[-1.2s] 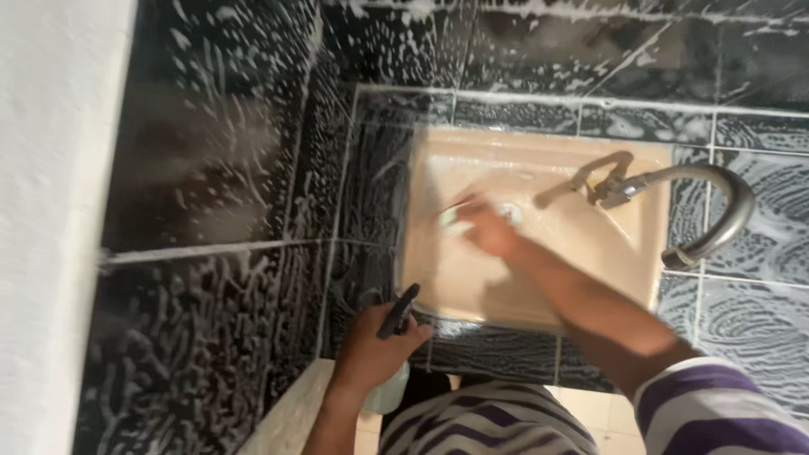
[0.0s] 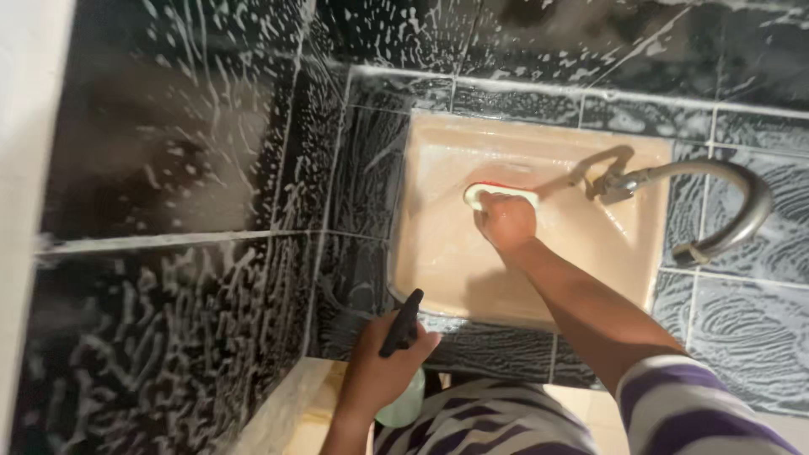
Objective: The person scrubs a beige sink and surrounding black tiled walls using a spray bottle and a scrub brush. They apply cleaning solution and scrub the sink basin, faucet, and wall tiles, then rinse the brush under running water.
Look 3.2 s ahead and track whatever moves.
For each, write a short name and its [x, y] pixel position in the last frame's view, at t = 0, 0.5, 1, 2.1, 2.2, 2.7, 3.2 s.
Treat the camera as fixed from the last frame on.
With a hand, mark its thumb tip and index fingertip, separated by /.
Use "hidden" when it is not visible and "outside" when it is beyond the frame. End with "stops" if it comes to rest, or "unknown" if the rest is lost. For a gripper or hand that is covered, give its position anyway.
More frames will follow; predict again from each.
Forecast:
green spray bottle with black trigger: [401, 364] [409, 361] [424, 349] [423, 345] [425, 344] [420, 346] [422, 360]
white scrub brush with red bristles: [501, 196] [519, 203] [514, 179] [524, 195] [547, 208] [522, 212] [537, 214]
left hand: [437, 336]/[419, 346] [447, 333]/[430, 338] [463, 323]/[445, 325] [465, 326]/[451, 322] [465, 324]/[451, 321] [457, 327]/[446, 327] [464, 332]/[448, 332]
right hand: [486, 211]/[485, 199] [490, 208]/[495, 204] [499, 188]/[497, 181] [498, 204]/[514, 195] [511, 221]/[527, 201] [493, 232]/[507, 229] [495, 233]/[503, 226]

